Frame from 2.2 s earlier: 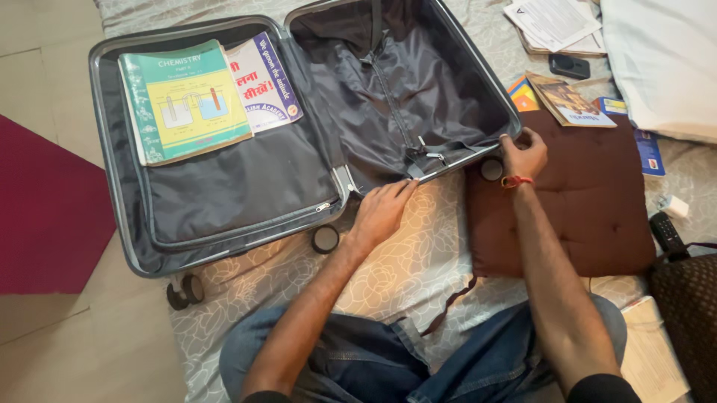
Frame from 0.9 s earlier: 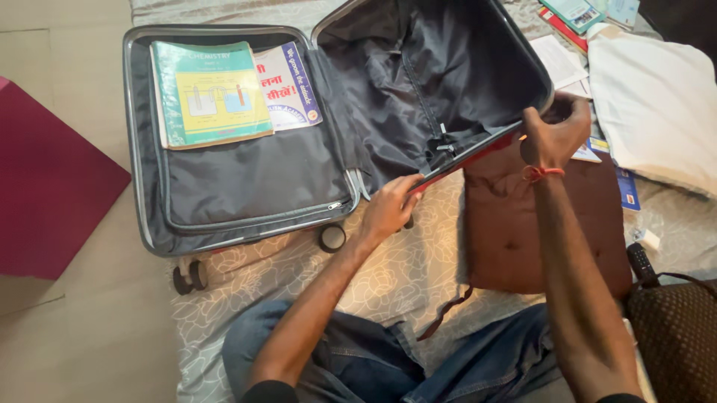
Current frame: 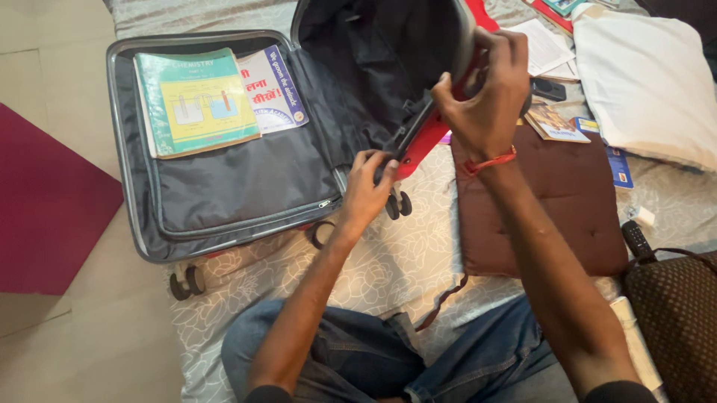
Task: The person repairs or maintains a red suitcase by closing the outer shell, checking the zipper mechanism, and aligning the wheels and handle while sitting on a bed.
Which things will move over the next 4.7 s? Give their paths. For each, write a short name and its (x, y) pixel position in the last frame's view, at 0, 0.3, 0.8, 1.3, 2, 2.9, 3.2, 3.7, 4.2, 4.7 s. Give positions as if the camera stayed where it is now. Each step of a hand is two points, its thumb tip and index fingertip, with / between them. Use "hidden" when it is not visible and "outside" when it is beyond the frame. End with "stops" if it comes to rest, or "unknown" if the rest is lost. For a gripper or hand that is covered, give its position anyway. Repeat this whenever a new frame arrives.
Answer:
red hard-shell suitcase: (308, 123) (304, 123) (301, 125) (296, 126) (288, 126) (249, 121) (251, 111) (265, 79) (271, 83) (265, 99)
left hand: (393, 162)/(390, 155) (378, 153)/(380, 160) (363, 146)/(368, 158) (362, 150)/(367, 160) (372, 157)/(324, 99) (295, 141)/(253, 92) (278, 142)/(236, 73) (249, 142)/(202, 65) (208, 157)/(163, 95) (189, 177)/(149, 129)
right hand: (450, 76)/(477, 38) (423, 91)/(457, 33) (425, 85)/(428, 40) (456, 60)/(462, 28) (404, 64)/(408, 33) (316, 101)/(293, 41) (291, 102)/(269, 44) (242, 108)/(227, 58) (205, 134)/(183, 92) (184, 162)/(161, 127)

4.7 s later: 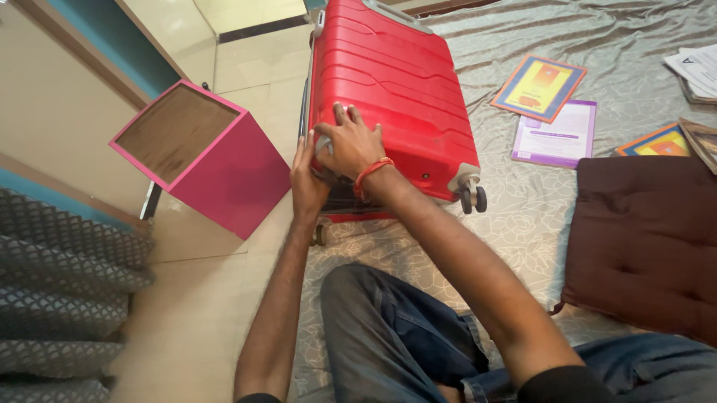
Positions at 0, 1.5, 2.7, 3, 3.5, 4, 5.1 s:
red hard-shell suitcase: (389, 110) (373, 121) (370, 112) (370, 115) (364, 126) (360, 125) (385, 127)
left hand: (330, 166)/(311, 130) (314, 201)/(297, 182) (309, 201)/(287, 177) (317, 211)/(285, 181) (277, 192)/(292, 191) (314, 209)/(290, 194) (396, 203)/(385, 147)
right hand: (326, 152)/(317, 128) (289, 188)/(293, 180) (289, 203)/(289, 171) (315, 182)/(308, 160) (383, 161)/(385, 146) (380, 191)/(383, 147) (416, 199)/(410, 142)

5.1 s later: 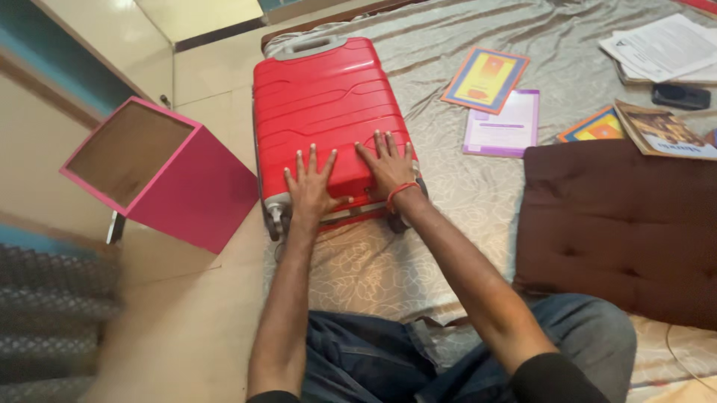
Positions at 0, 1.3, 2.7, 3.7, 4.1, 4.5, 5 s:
right hand: (371, 198)/(357, 141) (363, 198)/(342, 148) (374, 196)/(351, 149) (403, 180)/(374, 148) (398, 177)/(374, 148) (403, 176)/(377, 150) (398, 197)/(379, 152)

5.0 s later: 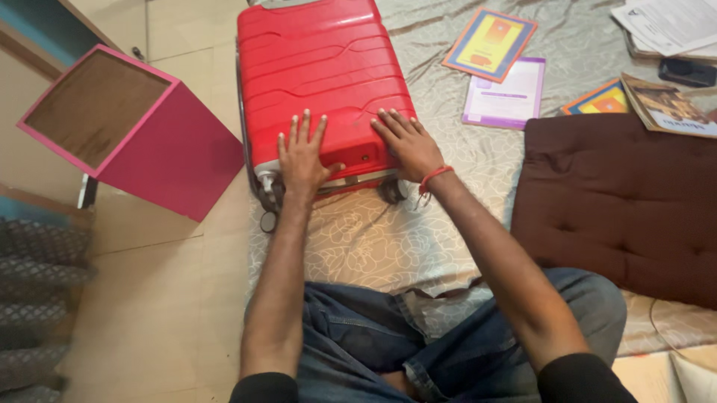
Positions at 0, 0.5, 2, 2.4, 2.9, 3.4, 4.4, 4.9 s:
left hand: (345, 172)/(322, 115) (382, 164)/(358, 108) (436, 156)/(422, 118) (440, 154)/(416, 111) (411, 182)/(403, 147) (411, 196)/(399, 165) (407, 197)/(394, 168) (405, 195)/(392, 168)
right hand: (394, 172)/(376, 122) (405, 143)/(410, 109) (420, 158)/(424, 157) (423, 156)/(424, 153) (425, 157)/(423, 149) (431, 156)/(428, 152) stops

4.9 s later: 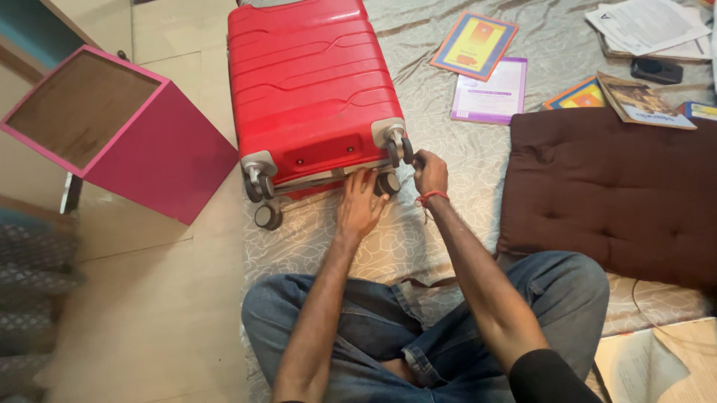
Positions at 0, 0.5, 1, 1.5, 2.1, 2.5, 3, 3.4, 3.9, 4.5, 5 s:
left hand: (386, 197)/(373, 170) (379, 200)/(364, 170) (374, 202)/(360, 177) (379, 203)/(364, 179) (377, 201)/(363, 178) (377, 203)/(362, 178) (376, 203)/(360, 177) (374, 205)/(358, 178) (375, 204)/(358, 177) (363, 208)/(356, 178) (357, 208)/(353, 178)
right hand: (414, 162)/(412, 158) (420, 165)/(415, 160) (412, 166)/(411, 155) (418, 165)/(415, 157) (414, 169)/(413, 164) (407, 170)/(408, 165) (402, 173)/(401, 167) (400, 174)/(401, 169) (392, 180)/(394, 177) (384, 182)/(385, 176) (380, 182)/(382, 180)

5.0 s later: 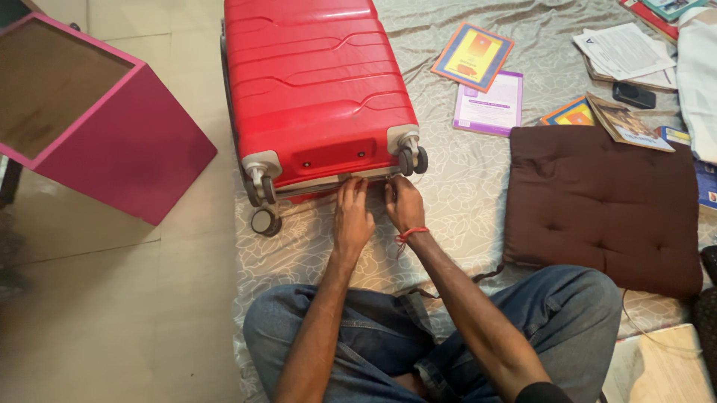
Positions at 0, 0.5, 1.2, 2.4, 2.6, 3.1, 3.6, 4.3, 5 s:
left hand: (365, 210)/(363, 179) (356, 205)/(349, 176) stops
right hand: (389, 185)/(391, 183) (383, 187)/(388, 186) (375, 189)/(380, 188) (369, 190)/(373, 189) (369, 190)/(374, 188) (367, 191)/(371, 190) (363, 193)/(369, 189) (363, 196)/(367, 189) (360, 198)/(366, 191)

